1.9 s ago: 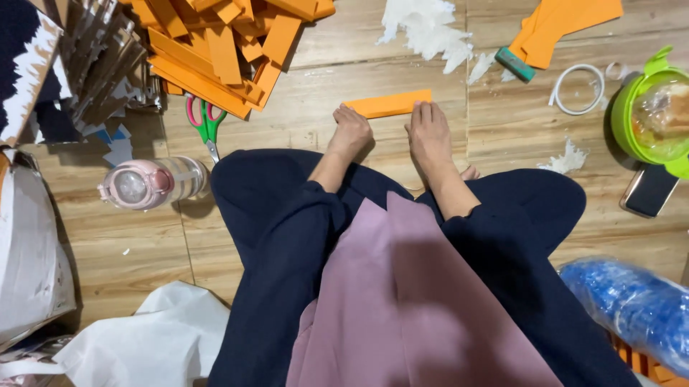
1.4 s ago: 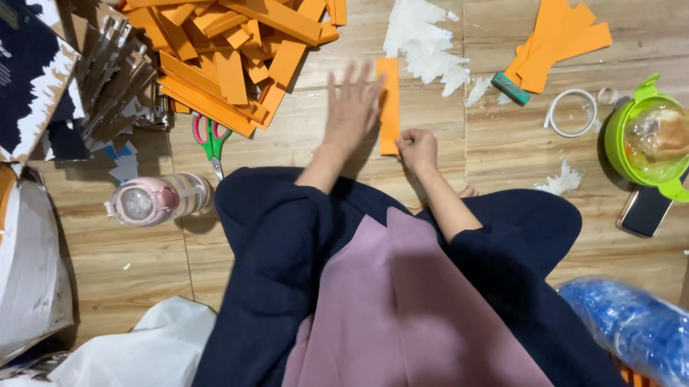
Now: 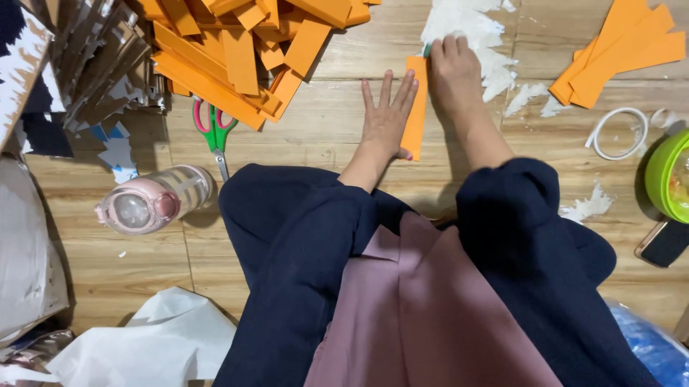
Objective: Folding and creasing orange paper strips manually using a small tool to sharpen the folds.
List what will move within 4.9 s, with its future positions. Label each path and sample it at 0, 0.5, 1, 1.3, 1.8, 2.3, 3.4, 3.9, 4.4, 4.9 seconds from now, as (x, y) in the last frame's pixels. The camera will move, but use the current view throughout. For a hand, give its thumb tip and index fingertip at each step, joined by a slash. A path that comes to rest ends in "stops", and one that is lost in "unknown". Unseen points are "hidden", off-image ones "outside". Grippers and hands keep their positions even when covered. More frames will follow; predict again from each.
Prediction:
small teal creasing tool: (439, 51) (435, 170) (435, 137) (440, 48) (435, 177) (544, 133) stops
orange paper strip: (413, 109) (414, 111) (414, 109) (413, 108) (411, 112) (264, 1) outside stops
orange paper strip: hidden hidden hidden hidden hidden hidden hidden hidden outside (424, 118)
left hand: (408, 159)/(412, 80) (406, 162)/(413, 82) (406, 162)/(414, 81) (404, 160)/(412, 79) (408, 133)/(427, 99) (295, 6)/outside unknown
right hand: (435, 58)/(435, 49) (427, 170)/(427, 164) (428, 136)/(428, 130) (437, 52)/(439, 48) (431, 180)/(432, 171) (449, 128)/(468, 95) (418, 121)/(438, 89) (418, 119)/(439, 88) (420, 121)/(442, 88) (479, 113)/(459, 113)

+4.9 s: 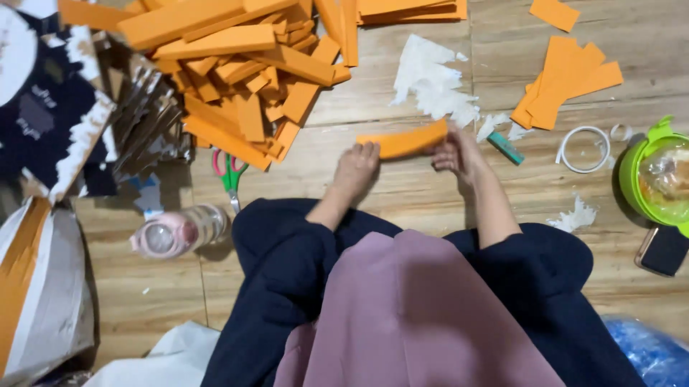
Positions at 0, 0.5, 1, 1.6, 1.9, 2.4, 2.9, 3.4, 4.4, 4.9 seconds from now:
orange paper strip: (403, 141) (408, 167) (403, 158) (404, 158) (404, 156) (402, 163) (411, 155) (401, 162) stops
left hand: (373, 155)/(377, 144) (384, 186)/(379, 157) (371, 163)/(371, 145) (374, 163)/(374, 154) (374, 160)/(377, 153) (366, 154)/(369, 148) (373, 161)/(370, 163) (371, 176)/(367, 179) (367, 172)/(351, 164) (408, 207)/(407, 166)
right hand: (448, 133)/(434, 136) (434, 159)/(439, 148) (427, 159)/(431, 150) (429, 160)/(436, 143) (426, 158)/(433, 141) (402, 170)/(393, 164) (397, 159)/(398, 158) (388, 172)/(395, 173) (396, 166)/(400, 166) (413, 169)/(417, 165)

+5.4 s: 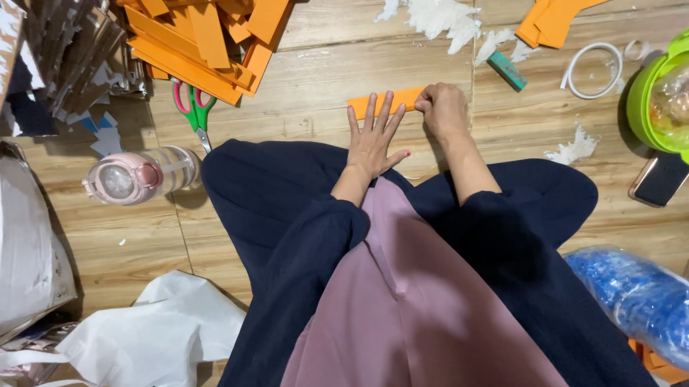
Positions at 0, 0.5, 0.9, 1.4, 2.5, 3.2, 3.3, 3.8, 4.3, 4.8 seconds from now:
small teal creasing tool: (506, 71) (506, 71) (506, 71) (506, 71) (506, 71) (498, 77) (459, 79) (393, 33) (395, 93) (398, 111)
orange paper strip: (394, 101) (396, 105) (394, 104) (393, 107) (380, 82) (383, 88) (382, 87) (383, 90) (387, 89) (386, 84)
left hand: (408, 153)/(404, 107) (416, 153)/(416, 107) (416, 155)/(414, 106) (413, 154)/(412, 106) (366, 71)/(364, 42) (390, 126)/(389, 60) (389, 130)/(385, 58) (386, 128)/(376, 56) (384, 133)/(377, 54) (382, 134)/(380, 54)
right hand: (418, 106)/(421, 106) (434, 104)/(437, 102) (432, 104)/(436, 103) (444, 100)/(449, 86) (400, 131)/(403, 135) (492, 80)/(491, 74) (456, 91)/(456, 83) (389, 42)/(389, 36) (390, 98)/(395, 96) (395, 116)/(393, 110)

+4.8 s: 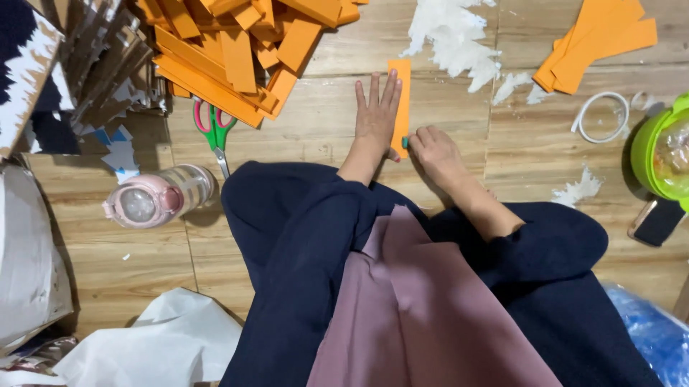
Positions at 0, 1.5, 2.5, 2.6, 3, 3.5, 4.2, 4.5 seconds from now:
small teal creasing tool: (417, 143) (526, 107) stops
orange paper strip: (398, 109) (367, 79) outside outside outside outside hidden hidden
orange paper strip: hidden hidden hidden outside outside (439, 106) (424, 123) (414, 130)
left hand: (394, 159)/(399, 83) (353, 75)/(350, 79) outside outside outside (399, 99)/(404, 102) (385, 129)/(379, 135) (381, 139)/(375, 142)
right hand: (412, 147)/(411, 142) (426, 96)/(437, 75) (428, 95)/(440, 71) (428, 95)/(440, 71) (425, 98)/(435, 76) (410, 110)/(420, 94) (407, 126)/(418, 134) (400, 139)/(407, 141)

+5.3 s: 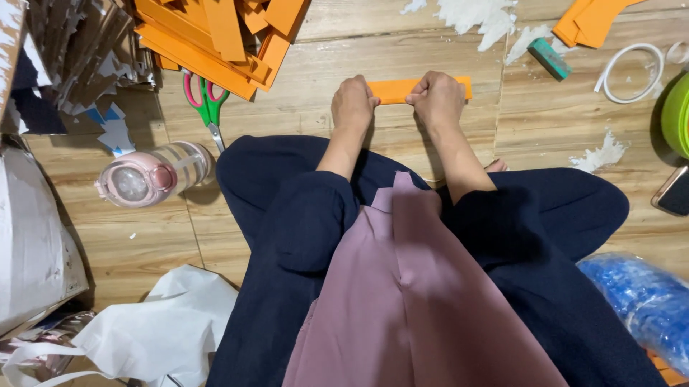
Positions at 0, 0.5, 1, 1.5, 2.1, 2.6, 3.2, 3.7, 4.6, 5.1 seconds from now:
small teal creasing tool: (549, 58) (549, 58) (549, 58) (549, 58) (549, 58) (549, 58) (549, 58) (549, 58) (428, 69) (419, 58)
orange paper strip: (418, 90) (417, 92) (414, 95) (416, 94) (415, 92) (413, 86) (399, 86) (398, 74) (403, 83) (405, 81)
left hand: (377, 101)/(372, 102) (422, 146)/(427, 97) (424, 147)/(426, 100) (431, 146)/(438, 101) (430, 144)/(435, 99) (412, 143)/(391, 98) (373, 78)/(369, 69) (408, 107)/(414, 58) (401, 127)/(399, 48) (400, 126)/(399, 47)
right hand: (410, 100)/(416, 98) (422, 98)/(424, 98) (443, 102)/(447, 99) (456, 103)/(460, 98) (459, 99)/(469, 89) (415, 131)/(450, 93) (431, 112)/(433, 113) (420, 110)/(426, 118) (408, 72)/(406, 61) (410, 59)/(413, 56)

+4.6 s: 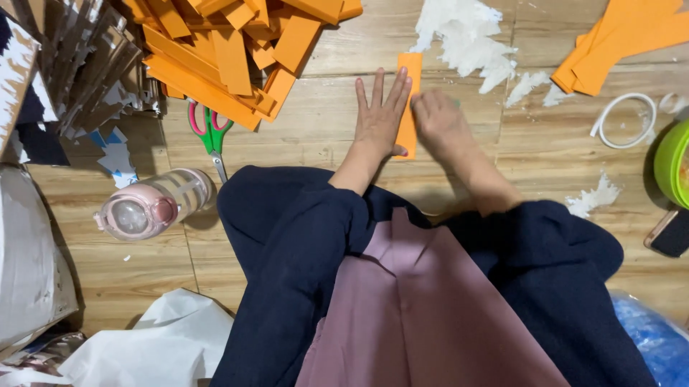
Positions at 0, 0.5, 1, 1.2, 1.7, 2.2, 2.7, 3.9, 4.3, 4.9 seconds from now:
small teal creasing tool: (436, 103) (428, 92) (432, 164) (434, 144) (424, 135) (430, 80) (457, 152) (513, 138) stops
orange paper strip: (407, 106) (407, 104) (407, 111) (406, 109) (406, 101) (408, 106) (393, 117) outside stops
left hand: (405, 153)/(406, 78) (404, 151)/(406, 77) (404, 158)/(407, 80) (403, 156)/(406, 78) (401, 150)/(405, 74) (403, 152)/(406, 75) (394, 121)/(403, 101) outside unknown
right hand: (416, 105)/(414, 95) (418, 93)/(421, 90) (423, 168)/(421, 164) (421, 142)/(420, 141) (412, 135)/(418, 132) (420, 82)/(424, 79) (447, 170)/(449, 158) (413, 106)/(427, 77) stops

